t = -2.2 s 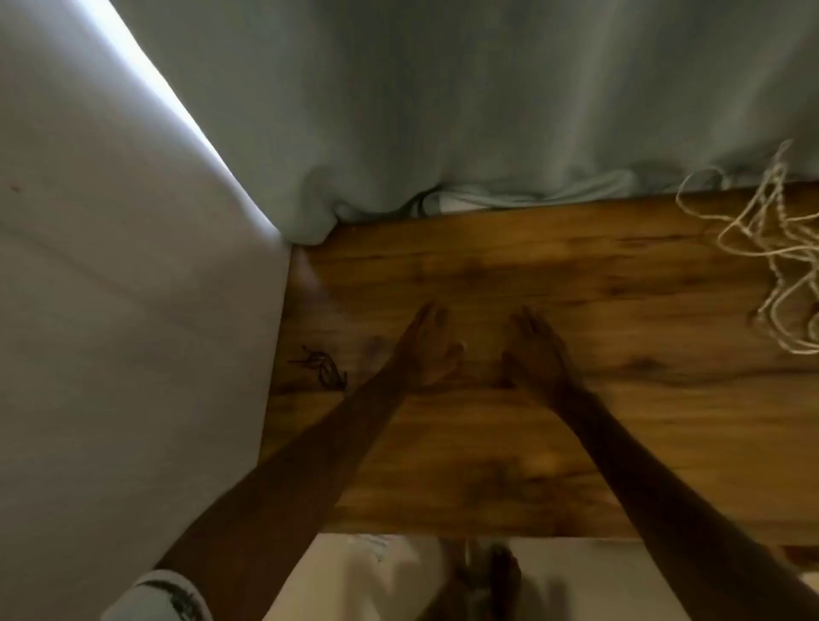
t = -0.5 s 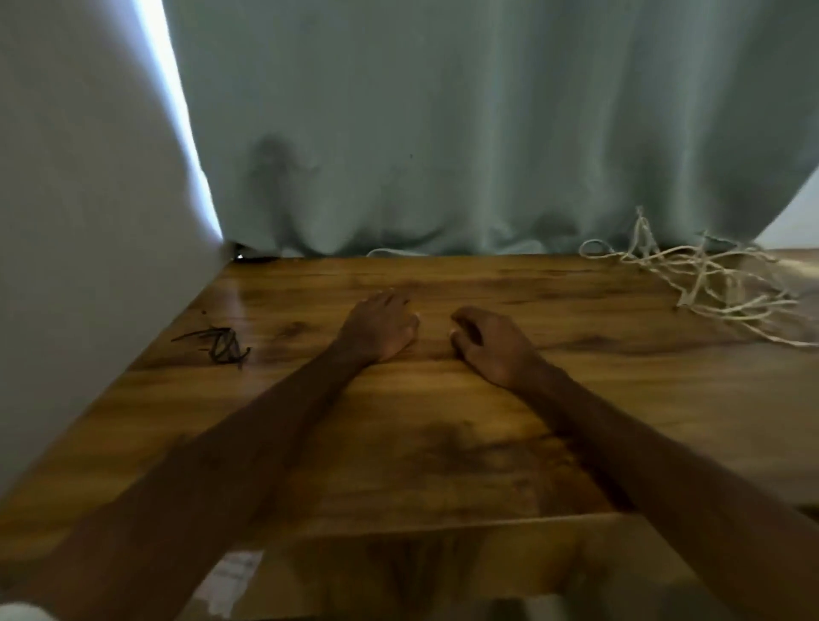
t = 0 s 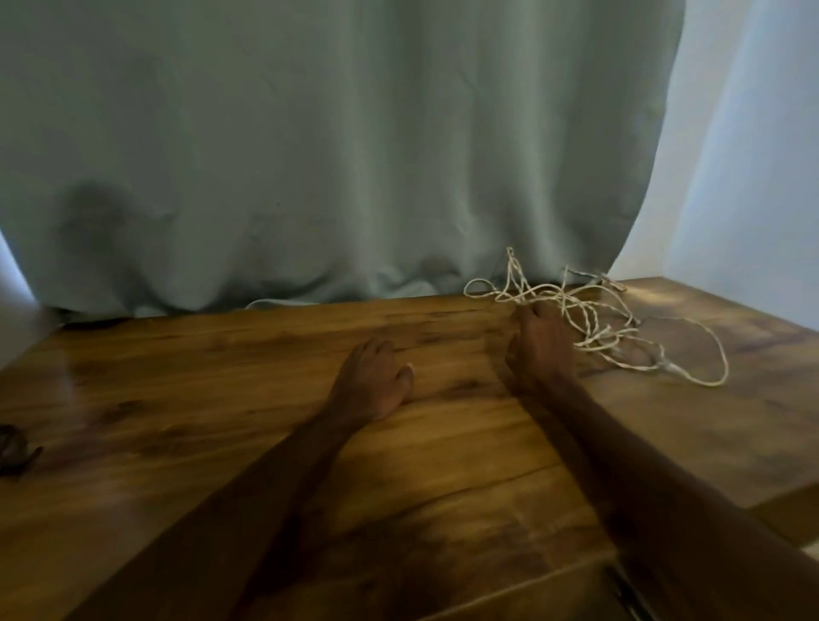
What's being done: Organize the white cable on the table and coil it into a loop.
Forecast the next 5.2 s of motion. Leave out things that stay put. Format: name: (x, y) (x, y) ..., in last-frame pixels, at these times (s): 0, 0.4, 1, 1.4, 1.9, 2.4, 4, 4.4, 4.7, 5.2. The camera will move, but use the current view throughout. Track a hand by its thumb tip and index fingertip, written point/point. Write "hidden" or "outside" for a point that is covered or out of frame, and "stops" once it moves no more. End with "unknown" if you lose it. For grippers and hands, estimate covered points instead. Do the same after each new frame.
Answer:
white twisted cable: (608, 330) (597, 320) (529, 351) (534, 335) (535, 351) (535, 351) (511, 337) (491, 277) (489, 206) (468, 273)
white cable with smooth loops: (544, 292) (543, 287) (483, 325) (482, 319) (490, 320) (480, 325) (470, 319) (478, 326) (486, 332) (501, 343)
left hand: (410, 366)/(391, 347) (413, 360)/(395, 338) (408, 359)/(393, 336) (408, 354)/(402, 325) (432, 347)/(438, 342) (429, 349)/(422, 339) (420, 347)/(414, 322) unknown
right hand: (521, 347)/(521, 330) (531, 308)/(533, 297) (463, 374)/(454, 336) (536, 297)/(520, 289) (449, 361)/(454, 322) (517, 346)/(517, 358) (527, 287)/(521, 295) (513, 196)/(506, 206) (556, 87)/(532, 106) (507, 200)/(484, 207)

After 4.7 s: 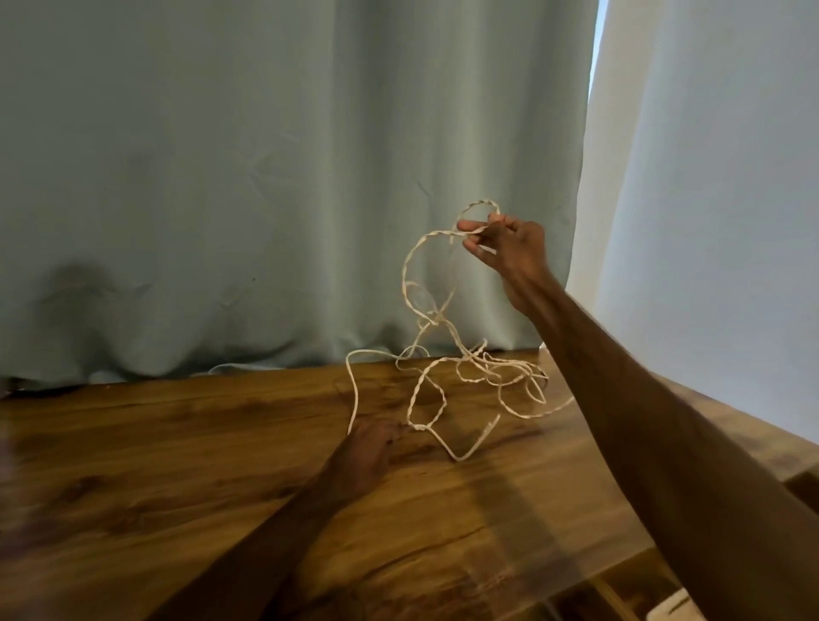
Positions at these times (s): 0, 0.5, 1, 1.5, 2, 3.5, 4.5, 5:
white twisted cable: (442, 294) (424, 348) (417, 377) (357, 372) (348, 381) (428, 401) (416, 415) (410, 424)
white cable with smooth loops: (441, 406) (452, 418) (452, 418) (455, 413) (432, 403) (460, 409) (440, 404) (432, 418)
right hand: (490, 218)/(473, 229) (456, 294)/(438, 298) (420, 346)/(417, 342) (428, 414)/(427, 410) (423, 390)/(422, 397) (451, 355)/(448, 349) (433, 408)/(423, 398) (428, 407)/(421, 413)

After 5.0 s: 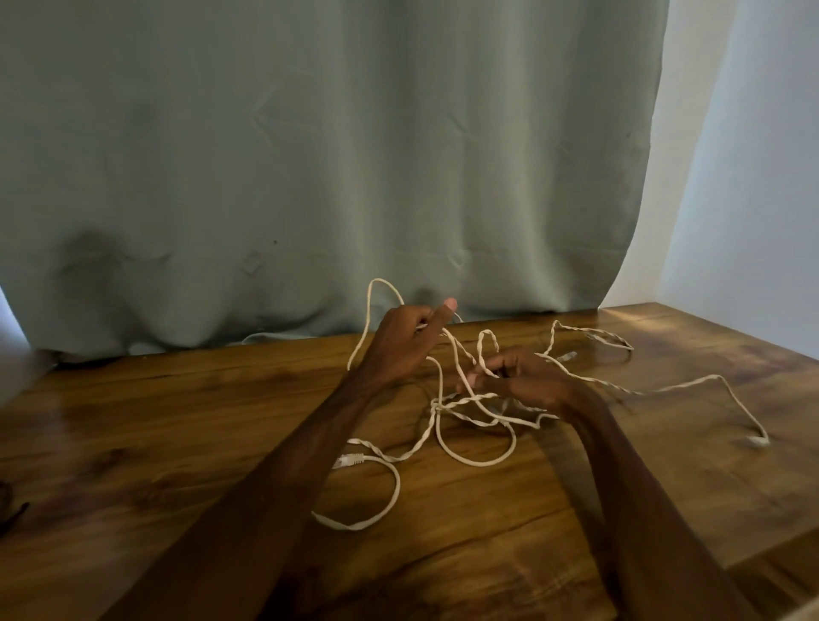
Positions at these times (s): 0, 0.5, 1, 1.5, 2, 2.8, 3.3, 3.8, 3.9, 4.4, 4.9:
white twisted cable: (448, 397) (459, 393) (487, 362) (483, 362) (487, 358) (528, 354) (504, 343) (477, 324) (472, 322) (458, 341) (476, 336)
white cable with smooth loops: (473, 391) (472, 406) (471, 406) (489, 398) (493, 401) (486, 388) (508, 391) stops
left hand: (451, 301)/(426, 340) (477, 341)/(444, 377) (460, 370)/(447, 354) (463, 336)/(463, 347) (471, 351)/(473, 344) (443, 392)/(438, 386) (410, 281)/(422, 311) (421, 314)/(435, 350) (407, 305)/(429, 340) (376, 303)/(404, 334) (423, 295)/(421, 342)
right hand: (468, 377)/(460, 384) (507, 328)/(494, 354) (572, 314)/(559, 302) (462, 332)/(455, 341) (473, 329)/(462, 331) (610, 296)/(616, 294) (567, 297)/(548, 296) (523, 309)/(504, 313) (491, 322)/(479, 330) (464, 369)/(460, 375) (489, 327)/(490, 342)

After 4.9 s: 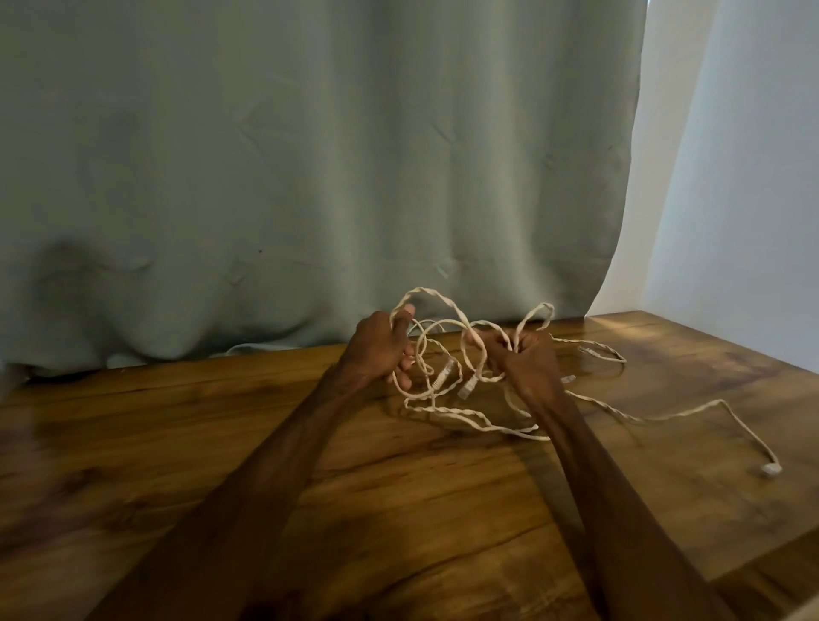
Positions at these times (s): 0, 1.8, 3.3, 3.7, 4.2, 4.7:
white twisted cable: (463, 346) (397, 307) (452, 339) (459, 348) (436, 307) (370, 269)
left hand: (409, 305)/(408, 352) (403, 254)/(412, 271) (488, 354)/(478, 355) (469, 358)/(454, 363) (448, 312)/(438, 317) (378, 268)/(378, 288)
right hand: (476, 336)/(477, 351) (451, 378)/(448, 363) (491, 362)/(490, 355) (512, 391)/(509, 387) (518, 337)/(531, 316) (404, 420)/(410, 382)

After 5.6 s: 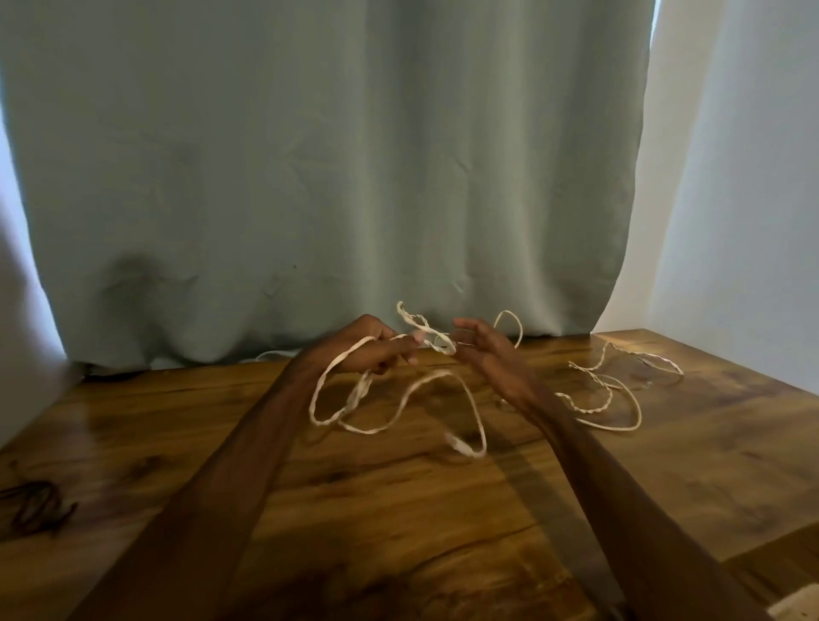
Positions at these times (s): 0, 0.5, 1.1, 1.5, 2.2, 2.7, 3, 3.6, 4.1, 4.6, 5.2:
white twisted cable: (390, 365) (334, 415) (375, 403) (375, 403) (354, 415) (374, 409) (383, 410) (369, 426) (355, 417) (356, 419) (353, 408)
left hand: (423, 331)/(412, 363) (345, 376)/(359, 400) (364, 430)/(375, 395) (321, 351)/(337, 359) (314, 357)/(320, 377) (357, 374)/(353, 399) (344, 351)/(344, 358) (343, 372)/(357, 355) (324, 383)/(315, 357) (326, 388)/(316, 359) (316, 377)/(313, 349)
right hand: (452, 351)/(454, 326) (385, 371)/(371, 370) (426, 364)/(411, 356) (448, 357)/(440, 356) (377, 374)/(384, 333) (373, 375)/(365, 392) (384, 382)/(373, 395) (344, 428)/(353, 432) (370, 398)/(354, 406) (350, 426)/(337, 440) (359, 410)/(345, 426)

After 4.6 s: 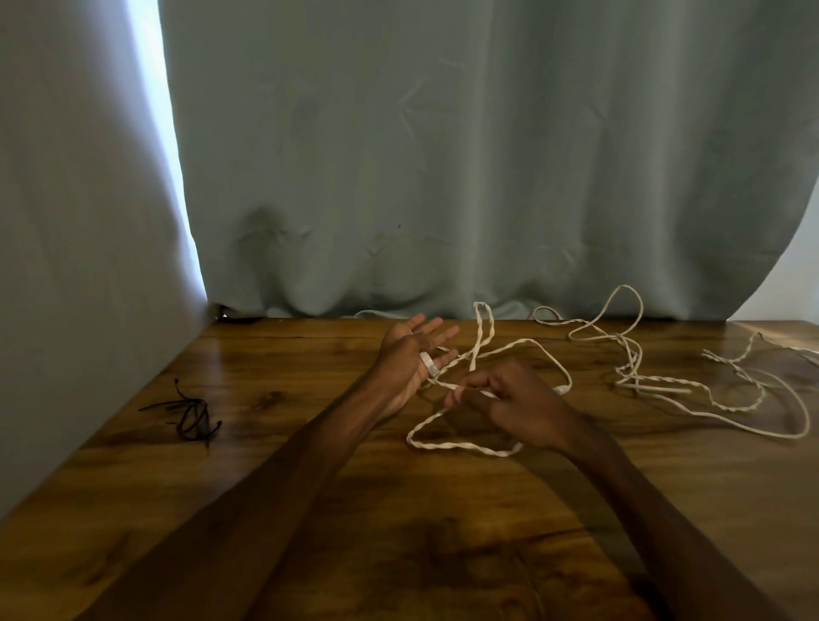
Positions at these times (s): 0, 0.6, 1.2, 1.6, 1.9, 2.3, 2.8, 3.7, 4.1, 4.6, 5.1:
white twisted cable: (463, 382) (462, 371) (482, 353) (493, 357) (467, 369) (454, 371) (443, 372) (486, 355) (492, 385) (448, 375) (464, 381)
left hand: (433, 348)/(421, 318) (423, 336)/(420, 308) (469, 334)/(467, 391) (496, 346)/(481, 377) (471, 345)/(498, 337) (449, 352)/(461, 333) (438, 354)/(440, 332) (506, 339)/(507, 397) (502, 324)/(509, 327) (441, 333)/(449, 315) (452, 357)/(465, 343)
right hand: (460, 388)/(446, 400) (473, 372)/(458, 386) (519, 323)/(495, 334) (528, 341)/(510, 351) (481, 383)/(476, 397) (452, 398)/(463, 423) (470, 386)/(488, 409) (535, 317)/(526, 318) (514, 348)/(515, 375) (454, 396)/(464, 415) (491, 368)/(482, 384)

